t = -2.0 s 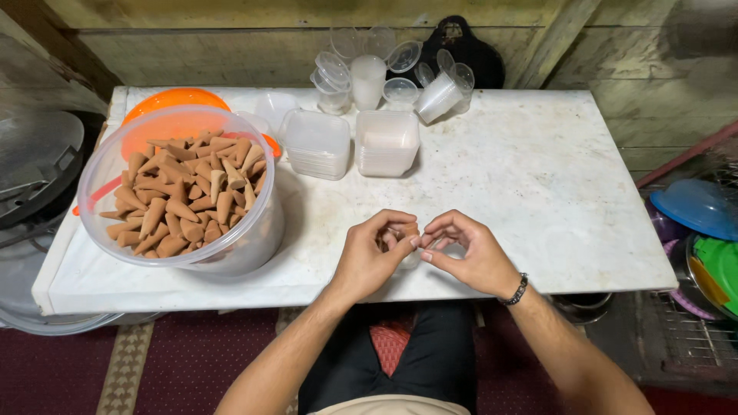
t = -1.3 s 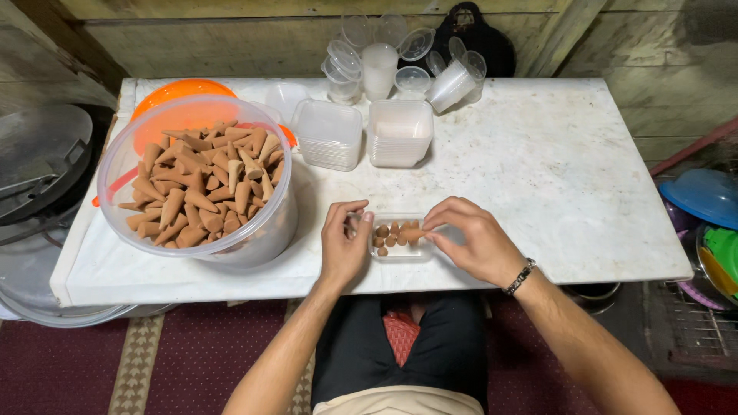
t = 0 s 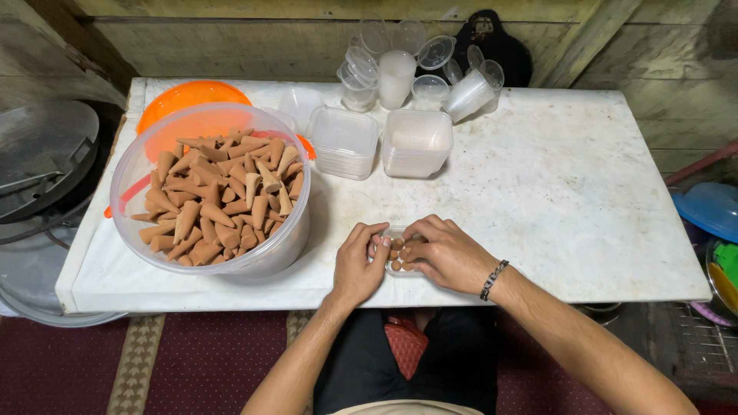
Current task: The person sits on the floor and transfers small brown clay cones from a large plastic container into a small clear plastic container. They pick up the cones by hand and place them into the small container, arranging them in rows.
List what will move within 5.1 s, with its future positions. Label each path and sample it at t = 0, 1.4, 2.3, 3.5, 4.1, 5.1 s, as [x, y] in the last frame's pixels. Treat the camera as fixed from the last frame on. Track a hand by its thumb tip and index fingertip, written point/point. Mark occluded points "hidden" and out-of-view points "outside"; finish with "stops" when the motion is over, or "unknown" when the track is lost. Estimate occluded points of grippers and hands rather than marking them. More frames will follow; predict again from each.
small brown clay cone: hidden hidden hidden hidden [195, 159] [215, 141]
left hand: [386, 239]/[387, 226] [155, 184]/[155, 159] [163, 180]/[161, 164] [183, 173]/[184, 158] [177, 166]/[174, 154] [189, 166]/[185, 153]
right hand: [417, 266]/[412, 261] [232, 154]/[218, 154] [213, 159]/[201, 144] [215, 157]/[204, 145] [210, 166]/[204, 151] [231, 147]/[230, 137]

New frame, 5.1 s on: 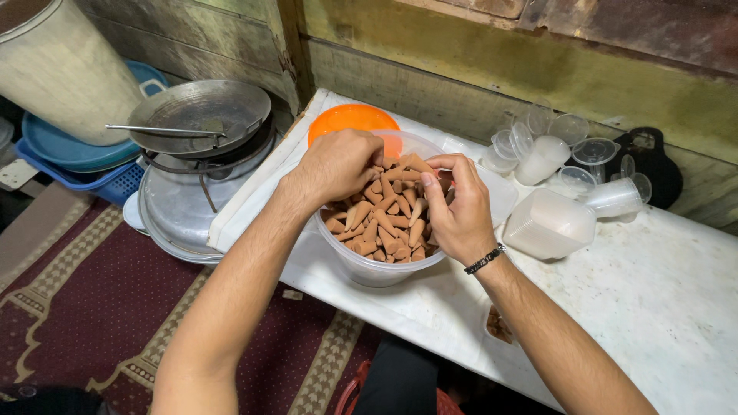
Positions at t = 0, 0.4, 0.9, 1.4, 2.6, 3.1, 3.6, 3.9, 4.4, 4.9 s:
small brown clay cone: [419, 165] [419, 164] [436, 156] [500, 155] [502, 167] [503, 167] [507, 170] [498, 173] [535, 220] [572, 330]
left hand: [371, 173]/[372, 163] [375, 152]/[375, 140] [365, 161]/[364, 148] [414, 183]/[414, 173] [443, 218]/[441, 210] [445, 216]/[443, 209] [428, 228]/[428, 221] [387, 250]/[400, 243] [515, 317]/[530, 301] [520, 300]/[528, 282]
right hand: [429, 174]/[431, 166] [431, 174]/[432, 167] [447, 169]/[444, 160] [506, 168]/[506, 161] [511, 179]/[509, 172] [512, 179]/[510, 172] [516, 183]/[514, 176] [508, 184]/[504, 177] [541, 236]/[542, 224] [584, 339]/[585, 325]

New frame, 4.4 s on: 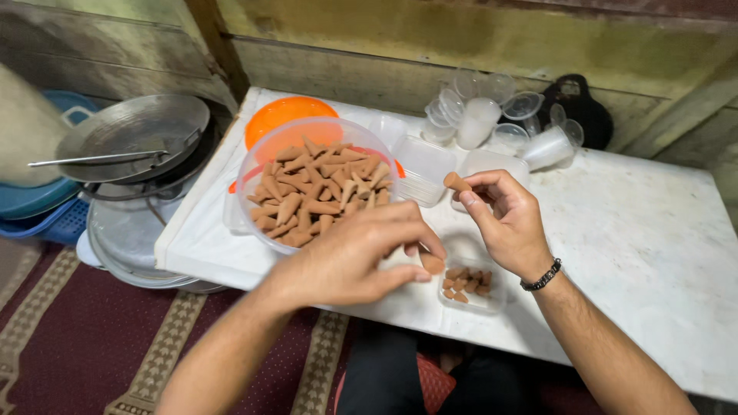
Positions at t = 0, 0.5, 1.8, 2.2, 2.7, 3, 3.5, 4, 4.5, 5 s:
small brown clay cone: [457, 182] [516, 279] [490, 283] hidden hidden hidden hidden hidden hidden hidden
small brown clay cone: [431, 262] [466, 262] [458, 266] [486, 280] [497, 300] [490, 307] stops
left hand: [431, 278]/[442, 259] [465, 261]/[470, 243] [452, 271]/[449, 258] [486, 289]/[480, 277] [473, 324]/[470, 253] [469, 316]/[467, 253] stops
right hand: [465, 196]/[463, 184] [527, 285]/[526, 272] [495, 294]/[492, 280] [502, 285]/[498, 277] [513, 304]/[509, 302] [500, 309]/[504, 311] [494, 310]/[495, 308] [497, 306]/[503, 303] [493, 305]/[498, 306] [499, 296]/[501, 297]

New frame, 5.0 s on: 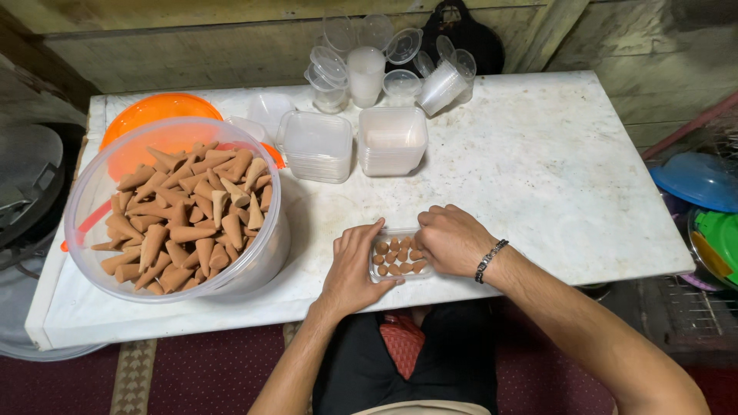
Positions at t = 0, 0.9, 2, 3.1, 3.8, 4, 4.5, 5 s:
left hand: [403, 282]/[384, 221] [403, 283]/[384, 222] [403, 282]/[383, 221] [365, 275]/[343, 227] [76, 227]/[68, 186] [95, 240]/[95, 195] [154, 251]/[145, 207] [147, 248]/[82, 190]
right hand: [426, 252]/[428, 251] [421, 256]/[436, 253] [428, 264]/[433, 261] [374, 232]/[363, 224] [162, 174]/[141, 154] [162, 184]/[148, 158] [167, 186]/[154, 162] [210, 207]/[205, 180]

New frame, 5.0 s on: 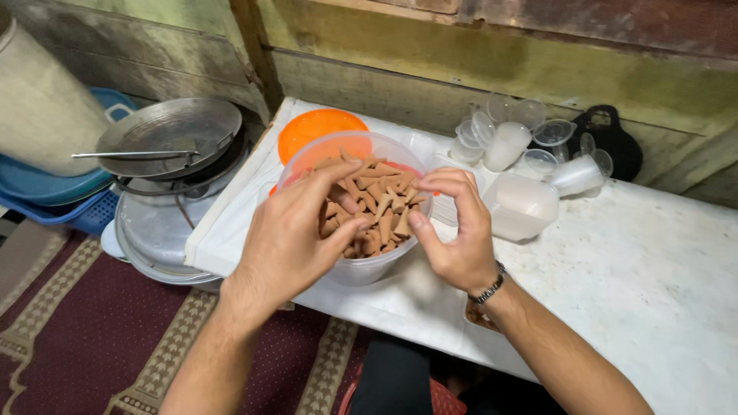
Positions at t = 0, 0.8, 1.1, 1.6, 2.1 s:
small brown clay cone: hidden [582, 307] [559, 309] [560, 309] [554, 305]
left hand: [366, 221]/[358, 167] [536, 312]/[531, 257] [498, 337]/[489, 266] [479, 297]/[485, 265] [477, 296]/[477, 266]
right hand: [415, 208]/[421, 188] [578, 313]/[578, 297] [563, 316]/[561, 302] [563, 316]/[564, 299] [553, 314]/[555, 289]

